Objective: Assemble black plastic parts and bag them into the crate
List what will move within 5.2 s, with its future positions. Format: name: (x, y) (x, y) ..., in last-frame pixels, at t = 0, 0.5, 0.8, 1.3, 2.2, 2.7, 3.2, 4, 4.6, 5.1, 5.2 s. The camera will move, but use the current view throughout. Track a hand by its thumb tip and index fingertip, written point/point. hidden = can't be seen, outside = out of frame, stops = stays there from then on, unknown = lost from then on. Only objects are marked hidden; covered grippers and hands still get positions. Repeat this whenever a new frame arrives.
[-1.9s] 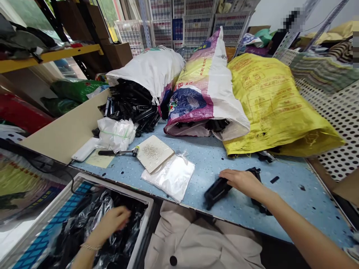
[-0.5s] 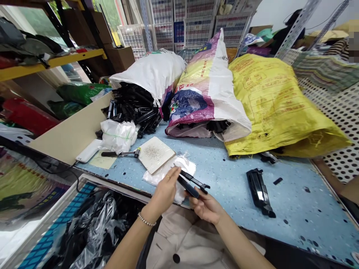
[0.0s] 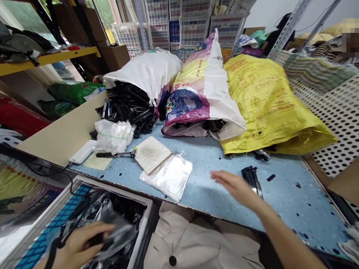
black plastic folding part: (252, 182) (240, 193) (211, 171) (190, 155) (173, 175) hidden hidden hidden hidden hidden hidden
black plastic folding part: hidden hidden hidden hidden hidden hidden (212, 126) (212, 169) (224, 188) (241, 206) (241, 206)
black plastic folding part: hidden hidden hidden hidden hidden hidden hidden hidden hidden (203, 158) (209, 164)
clear plastic bag: (168, 176) (168, 176) (168, 173) (169, 176) (174, 172) hidden hidden hidden hidden hidden hidden
right hand: (222, 185)/(210, 179) (250, 181)/(238, 178) (221, 179)/(216, 174) (191, 167)/(189, 168) (179, 199)/(175, 195) (201, 174)/(197, 172) (212, 130)/(211, 133) (219, 155)/(215, 159) (211, 125)/(214, 123) (218, 151)/(216, 151) (216, 149)/(215, 148)

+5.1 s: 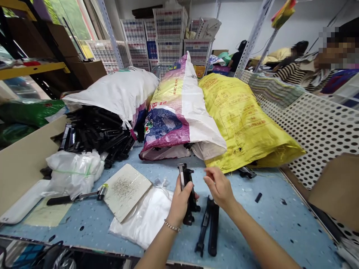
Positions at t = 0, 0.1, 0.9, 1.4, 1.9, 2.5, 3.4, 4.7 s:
black plastic folding part: (187, 193) (193, 201) (202, 225) (202, 231) stops
black plastic folding part: hidden hidden hidden (185, 188) (195, 213) (199, 207) (181, 211) (204, 240)
left hand: (193, 183)/(188, 176) (198, 191)/(191, 180) (197, 215)/(197, 200) (187, 176)/(188, 175) (202, 215)/(189, 182) (198, 222)/(186, 186) (188, 210)/(180, 185) (194, 198)/(180, 179)
right hand: (202, 182)/(200, 180) (200, 181)/(199, 178) (185, 143)/(188, 145) (204, 194)/(198, 188) (203, 189)/(197, 180) (203, 186)/(204, 200) (195, 217)/(194, 209) (200, 192)/(197, 187)

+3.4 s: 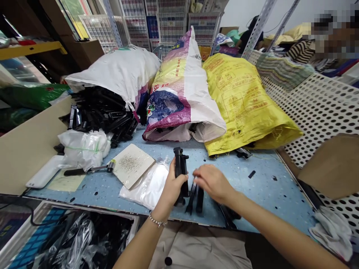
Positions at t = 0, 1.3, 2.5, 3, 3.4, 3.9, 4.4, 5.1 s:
black plastic folding part: (181, 176) (200, 196) stops
black plastic folding part: hidden (186, 164) (184, 190) (192, 201) stops
black plastic folding part: hidden hidden hidden (186, 158) (185, 172) (176, 187) (182, 196) (191, 176)
left hand: (187, 176)/(180, 159) (193, 168)/(181, 154) (185, 185)/(182, 173) (181, 161)/(174, 151) (190, 169)/(189, 163) (181, 171)/(183, 170) (179, 180)/(186, 190) (166, 192)/(164, 194)
right hand: (192, 182)/(192, 177) (198, 162)/(196, 159) (169, 120)/(170, 119) (198, 168)/(193, 174) (202, 175)/(195, 175) (184, 198)/(184, 192) (225, 189)/(225, 179) (193, 195)/(191, 182)

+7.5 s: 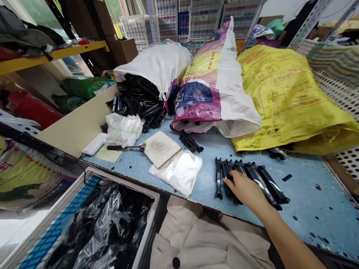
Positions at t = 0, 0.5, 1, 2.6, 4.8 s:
black plastic folding part: (256, 183) (256, 183) (256, 183) (256, 183) (239, 182)
black plastic folding part: (240, 173) (240, 173) (240, 173) (233, 181) (134, 207)
black plastic folding part: (223, 179) (222, 175) (203, 153) (120, 224) hidden
clear plastic bag: (178, 172) (178, 169) (176, 170) (121, 222) hidden
clear plastic bag: hidden hidden hidden (178, 172) (130, 206)
right hand: (226, 180)/(229, 178) (224, 181)/(222, 175) (204, 161)/(201, 161) (237, 187)/(240, 184) (246, 190)/(246, 183)

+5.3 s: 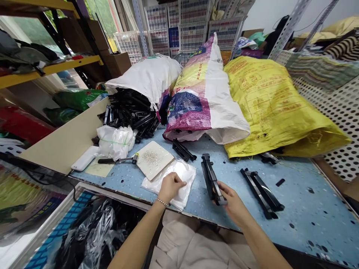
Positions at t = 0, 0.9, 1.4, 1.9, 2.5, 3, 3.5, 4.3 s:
black plastic folding part: (263, 193) (263, 193) (263, 193) (248, 188) (208, 169) (197, 161) (193, 191) hidden
black plastic folding part: (213, 179) (189, 187) (158, 205) (126, 222) hidden hidden hidden hidden
clear plastic bag: (173, 182) (178, 178) (151, 199) (125, 221) hidden hidden hidden hidden
clear plastic bag: hidden hidden (172, 184) (172, 184) (173, 182) (171, 182) (175, 177) hidden
left hand: (183, 182)/(179, 185) (181, 197)/(188, 179) unknown
right hand: (215, 188)/(210, 186) (191, 191)/(188, 197) (236, 191)/(232, 179) (253, 197)/(252, 195) (208, 179)/(208, 181) (196, 170)/(195, 171) (200, 198)/(192, 202) (186, 158)/(187, 150)

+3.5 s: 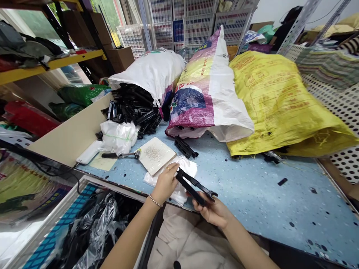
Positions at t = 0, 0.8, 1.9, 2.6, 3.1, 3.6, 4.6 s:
black plastic folding part: (186, 147) (184, 149) (225, 190) (242, 190) (244, 195) stops
black plastic folding part: hidden hidden hidden hidden (202, 149) (202, 158) (214, 191)
black plastic folding part: hidden hidden hidden hidden (191, 136) (191, 136) (209, 147)
right hand: (202, 195)/(193, 198) (188, 155)/(189, 147) (228, 182)/(225, 186) (185, 122)/(185, 121) (213, 151)/(209, 148) (224, 161)/(217, 155) (215, 146)/(210, 144)

